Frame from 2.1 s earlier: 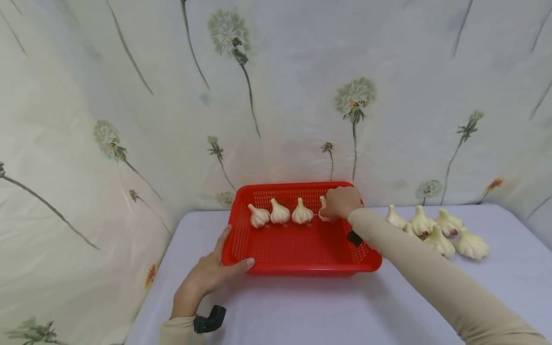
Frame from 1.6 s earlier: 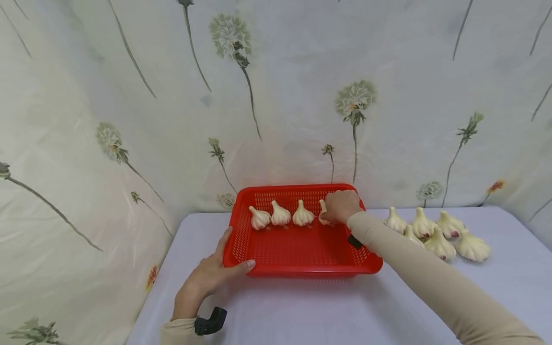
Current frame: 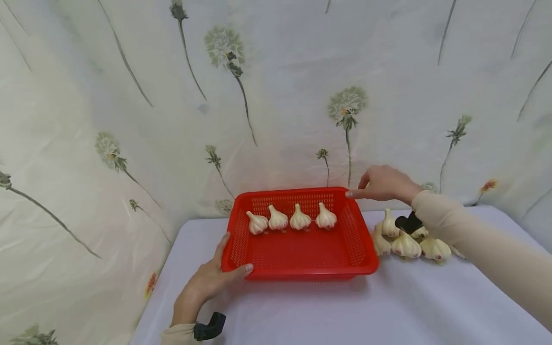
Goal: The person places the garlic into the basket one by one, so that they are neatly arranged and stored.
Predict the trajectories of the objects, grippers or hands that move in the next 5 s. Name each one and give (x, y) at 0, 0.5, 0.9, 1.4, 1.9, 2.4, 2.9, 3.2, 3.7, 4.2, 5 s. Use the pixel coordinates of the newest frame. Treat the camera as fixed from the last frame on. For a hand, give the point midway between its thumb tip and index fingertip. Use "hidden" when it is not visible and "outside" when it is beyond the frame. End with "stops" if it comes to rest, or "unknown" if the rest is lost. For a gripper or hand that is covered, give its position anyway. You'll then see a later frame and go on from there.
white garlic bulb: (380, 243) (380, 243) (380, 243) (380, 241) (379, 241) (379, 239) (388, 217) (380, 206) (350, 199) (308, 208) (267, 226)
right hand: (362, 196) (390, 230) (387, 244) (385, 240) (383, 237) (384, 237) (395, 221) (387, 210) (359, 206) (314, 213) (275, 228)

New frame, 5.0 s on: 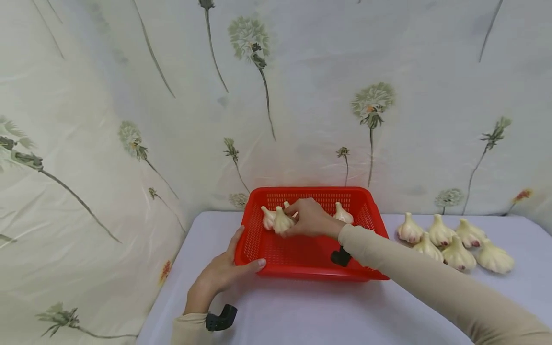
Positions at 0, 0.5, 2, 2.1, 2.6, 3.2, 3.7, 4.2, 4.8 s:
white garlic bulb: (283, 223) (271, 234) stops
right hand: (290, 225) (285, 239) (282, 231) (282, 231) (294, 226) (374, 217) (419, 233) (430, 243) (428, 251)

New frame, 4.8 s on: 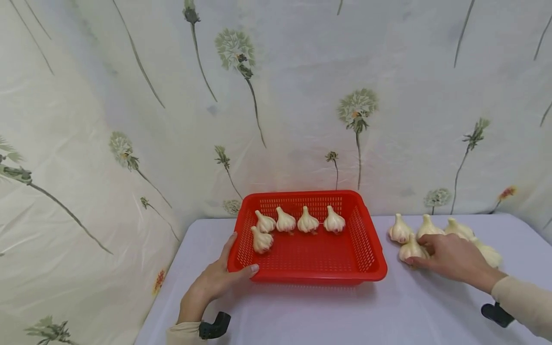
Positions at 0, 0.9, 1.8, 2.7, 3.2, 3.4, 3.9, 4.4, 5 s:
white garlic bulb: (413, 252) (411, 252) (404, 221) (341, 198) (305, 205) (297, 212) (286, 230) (286, 236) (286, 238)
right hand: (417, 251) (415, 252) (411, 222) (351, 199) (316, 205) (308, 212) (297, 228) (296, 235) (296, 237)

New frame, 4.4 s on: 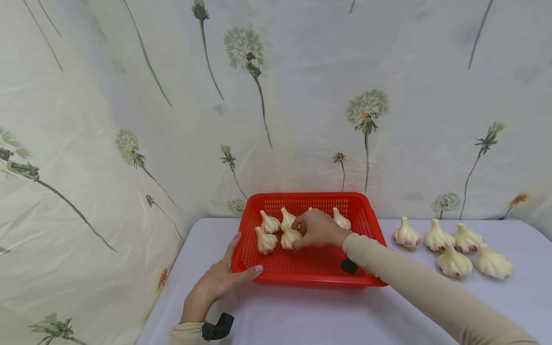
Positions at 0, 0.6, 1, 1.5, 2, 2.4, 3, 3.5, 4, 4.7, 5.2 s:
white garlic bulb: (454, 263) (454, 263) (454, 263) (454, 263) (454, 263) (454, 263) (454, 263) (459, 265) (458, 266) (446, 243) (420, 222)
right hand: (301, 237) (300, 238) (301, 238) (306, 231) (362, 218) (422, 226) (463, 259) (459, 260) (455, 262) (443, 239) (423, 220)

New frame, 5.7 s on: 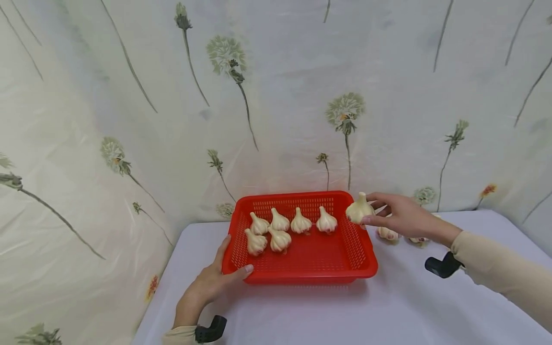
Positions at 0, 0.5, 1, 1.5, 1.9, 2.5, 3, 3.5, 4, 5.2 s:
white garlic bulb: (361, 211) (332, 209) (320, 222) (308, 231) (305, 236) stops
right hand: (367, 210) (341, 209) (328, 220) (317, 227) (313, 232) (312, 236) (312, 236) (311, 237) (313, 234) (344, 214)

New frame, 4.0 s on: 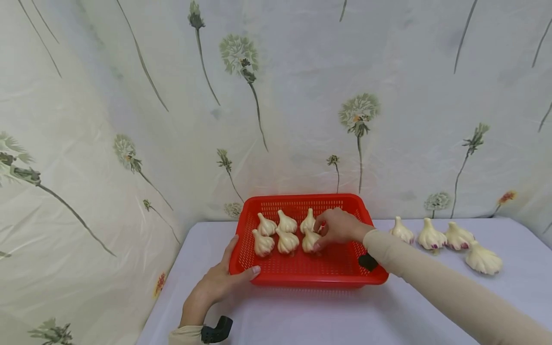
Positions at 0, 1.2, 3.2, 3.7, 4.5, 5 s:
white garlic bulb: (483, 260) hidden hidden (489, 258) (458, 235) (425, 221)
right hand: (321, 237) (355, 218) unknown

